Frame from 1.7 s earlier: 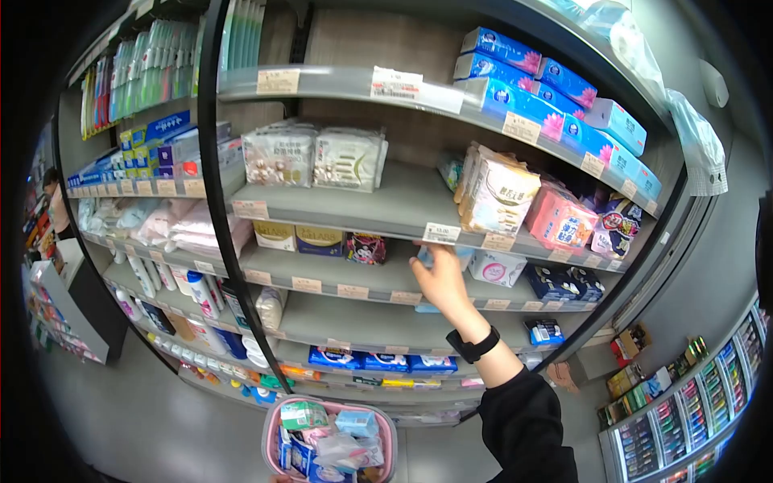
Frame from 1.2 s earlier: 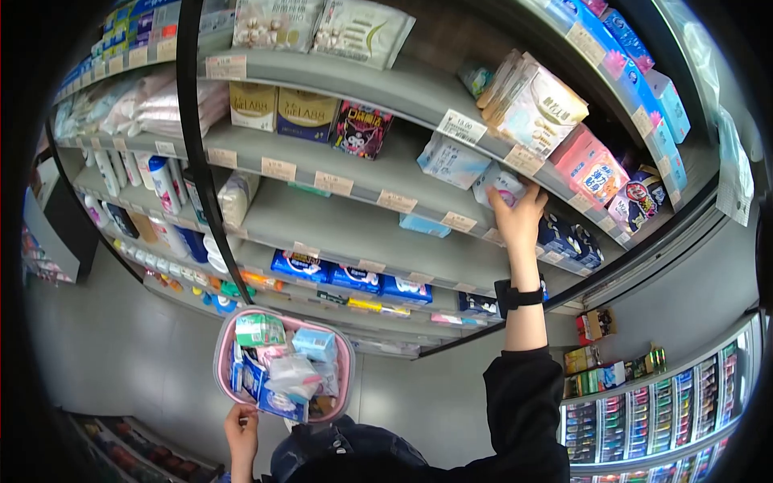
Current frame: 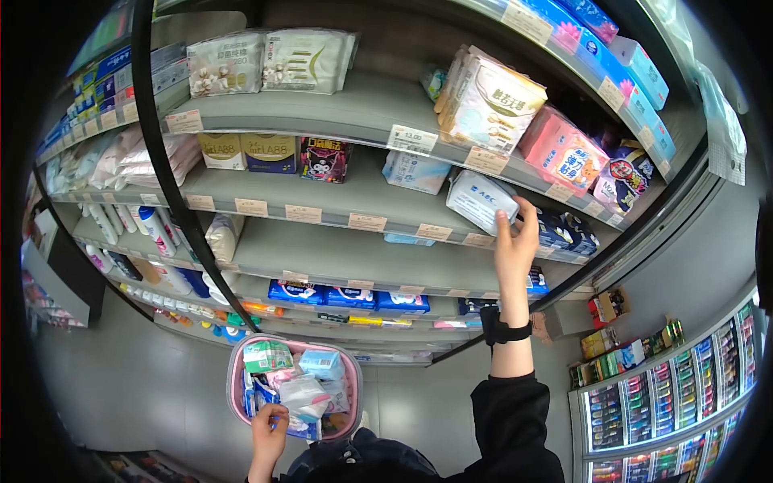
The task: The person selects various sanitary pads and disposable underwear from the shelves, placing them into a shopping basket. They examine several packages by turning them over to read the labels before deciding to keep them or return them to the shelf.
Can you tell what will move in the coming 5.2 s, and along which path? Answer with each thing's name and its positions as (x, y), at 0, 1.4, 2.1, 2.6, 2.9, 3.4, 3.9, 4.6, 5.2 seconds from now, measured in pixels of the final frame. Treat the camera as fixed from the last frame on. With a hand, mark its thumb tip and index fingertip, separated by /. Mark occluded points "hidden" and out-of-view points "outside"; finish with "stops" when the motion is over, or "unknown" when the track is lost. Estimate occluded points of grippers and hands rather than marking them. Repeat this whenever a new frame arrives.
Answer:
white ABC sanitary pad pack: (481, 202) (296, 368) stops
left hand: (285, 419)/(286, 412) (299, 385)/(279, 358) (289, 400)/(278, 385) (264, 431)/(261, 429) (263, 430)/(261, 427) (264, 422)/(263, 420) (268, 421)/(266, 418) (301, 434)/(301, 424) (307, 432)/(305, 417)
right hand: (501, 213)/(515, 199) (388, 394)/(387, 386) (445, 272)/(451, 245) (425, 186)/(430, 158) (436, 183)/(441, 163) (476, 191)/(483, 169) (486, 195)/(490, 168) (412, 391)/(407, 384) (405, 413)/(401, 404)

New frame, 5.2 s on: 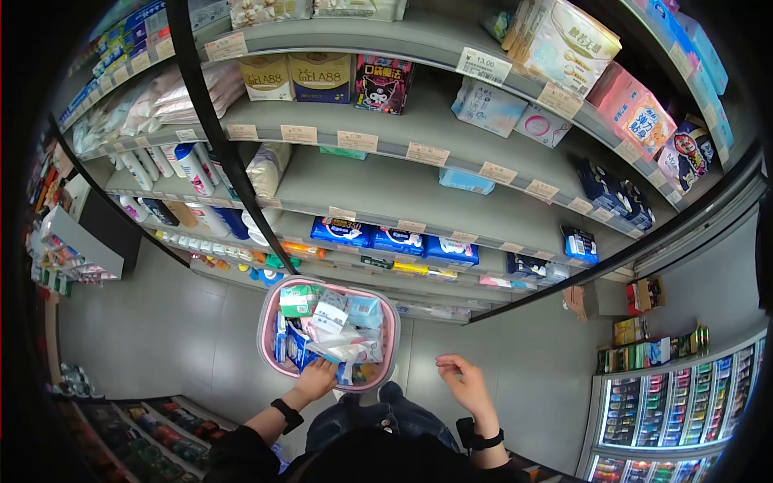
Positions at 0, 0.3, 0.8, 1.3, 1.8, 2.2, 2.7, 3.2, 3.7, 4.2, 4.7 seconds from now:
blue sanitary pad pack: (338, 369) (338, 369) (332, 374) (333, 385) (310, 371) (313, 352) (371, 252) (416, 143) (389, 138) hidden hidden
left hand: (335, 381)/(336, 365) (327, 374)/(332, 359) (323, 354)/(325, 335) (311, 378)/(326, 353) (306, 381)/(290, 336) (306, 359)/(298, 330) (307, 334)/(308, 335) (304, 370)/(304, 369) (299, 376)/(299, 373) (292, 365)/(292, 364) (323, 343)/(322, 351)
right hand: (443, 370)/(440, 360) (424, 371)/(420, 359) (369, 387)/(372, 348) (363, 392)/(365, 368) (359, 374)/(360, 352) (344, 367)/(357, 325) (404, 258)/(408, 234) (434, 139)/(440, 136) (398, 142)/(403, 138) (387, 205)/(383, 198) (386, 336)/(383, 332)

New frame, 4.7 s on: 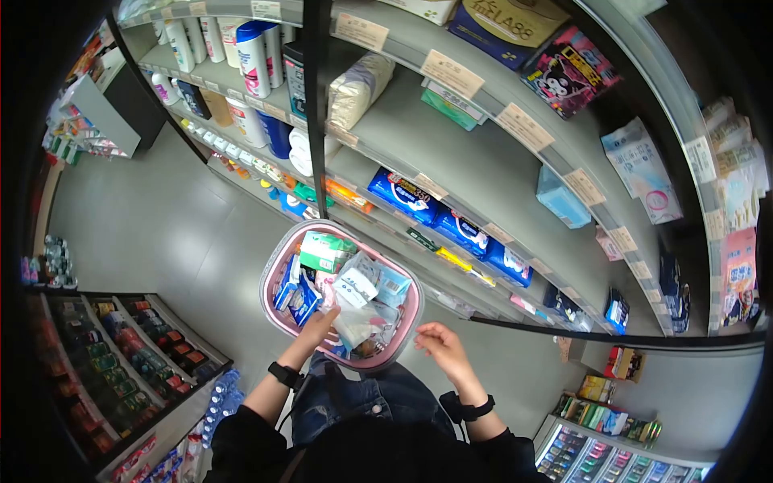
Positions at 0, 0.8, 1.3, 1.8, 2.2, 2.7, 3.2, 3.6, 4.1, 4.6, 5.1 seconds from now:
blue sanitary pad pack: (306, 301) (301, 299) (339, 310) (367, 342) (379, 342) (393, 340) (514, 168) (510, 135) stops
blue sanitary pad pack: (326, 335) (326, 335) (326, 335) (326, 335) (326, 335) (326, 335) (326, 335) (326, 335) (326, 335) (335, 336) (296, 319)
left hand: (339, 313)/(332, 318) (290, 289)/(278, 278) (300, 309)/(310, 294) (349, 337)/(363, 312) (346, 362)/(355, 332) (353, 344)/(352, 310) (315, 352)/(316, 331) (304, 351)/(305, 333) (303, 335)/(303, 321) (336, 337)/(315, 310) (292, 317)/(286, 300)
right hand: (420, 338)/(416, 331) (418, 341)/(415, 332) (400, 347)/(398, 316) (405, 371)/(400, 359) (415, 348)/(415, 322) (418, 348)/(421, 288) (529, 178)/(546, 163) (538, 153)/(547, 144) (539, 166)/(542, 165) (436, 329)/(434, 320) (419, 338)/(417, 327)

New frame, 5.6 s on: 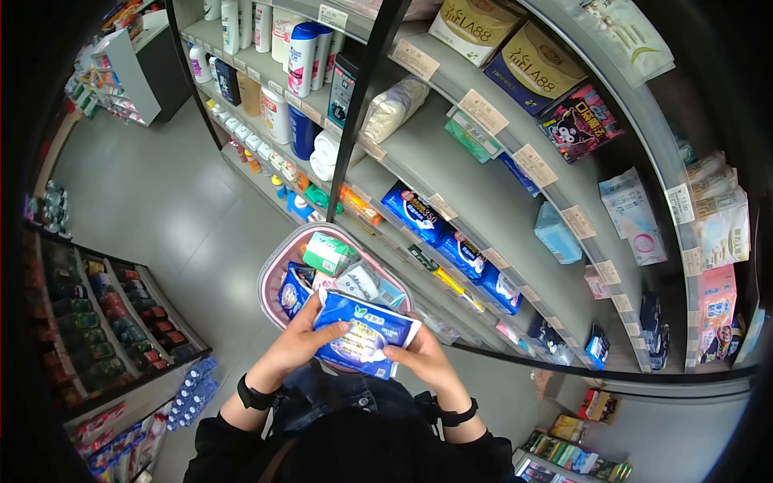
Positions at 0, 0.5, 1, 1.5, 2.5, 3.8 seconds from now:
blue sanitary pad pack: (365, 334) (529, 228) (518, 181) stops
blue sanitary pad pack: (296, 290) (296, 290) (296, 290) (296, 290) (300, 290) (364, 335)
left hand: (346, 326)/(344, 293) (324, 335)/(328, 319) (307, 333)/(308, 319) (306, 325)/(308, 314) (288, 305)/(289, 280) (350, 318)/(355, 308)
right hand: (384, 350)/(387, 317) (538, 242)/(551, 231) (533, 191)/(540, 186) (551, 233)/(566, 217) (505, 298)/(507, 288) (392, 353)/(402, 308)

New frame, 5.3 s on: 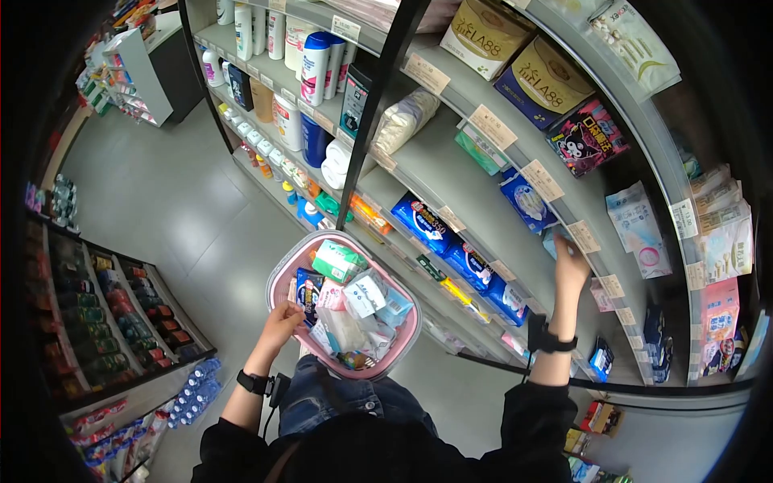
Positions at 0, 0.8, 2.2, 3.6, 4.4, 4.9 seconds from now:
black and blue sanitary pad pack: (308, 296) (312, 298) (410, 348) (411, 355) (410, 297) (458, 254)
left hand: (303, 317)/(302, 313) (299, 297)/(305, 275) (362, 377)/(356, 297) (372, 342)/(376, 306) (344, 315)/(352, 298) (319, 340)/(329, 331)
right hand: (561, 233)/(569, 226) (453, 360)/(453, 352) (426, 357)/(426, 322) (408, 393)/(412, 339) (431, 306)/(429, 295) (451, 230)/(459, 230)

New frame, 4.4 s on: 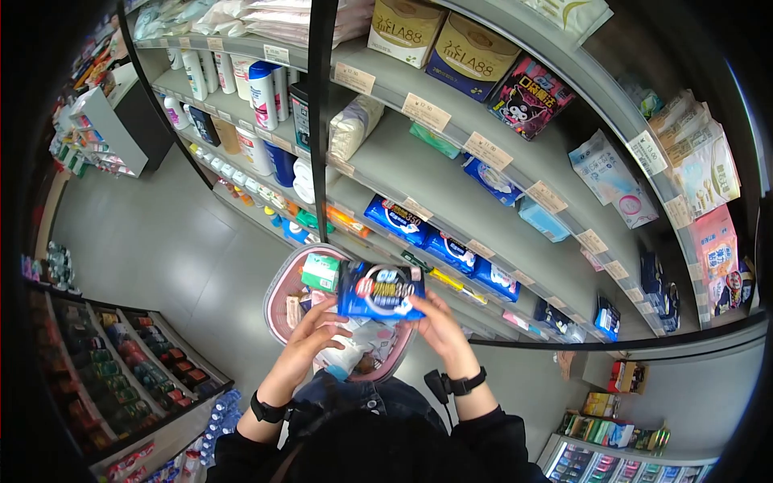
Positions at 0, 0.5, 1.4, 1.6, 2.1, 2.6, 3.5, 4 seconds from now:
black and blue sanitary pad pack: (382, 291) (431, 241) (431, 242) (422, 236) stops
white and light blue disposable underwear pouch: (343, 355) (343, 355) (343, 355) (343, 355) (343, 355) (344, 353) (377, 344) (395, 320)
left hand: (326, 319)/(333, 303) (308, 347)/(318, 337) (316, 352)/(325, 342) (311, 349)/(320, 339) (322, 333)/(321, 321) (343, 353)/(334, 341) (344, 355)/(364, 348) (375, 364)/(373, 313)
right hand: (413, 297)/(411, 287) (423, 220)/(432, 219) (413, 255)/(423, 229) (416, 260)/(424, 237) (417, 332)/(413, 322) (431, 340)/(426, 330) (415, 355)/(410, 322) (419, 357)/(427, 313)

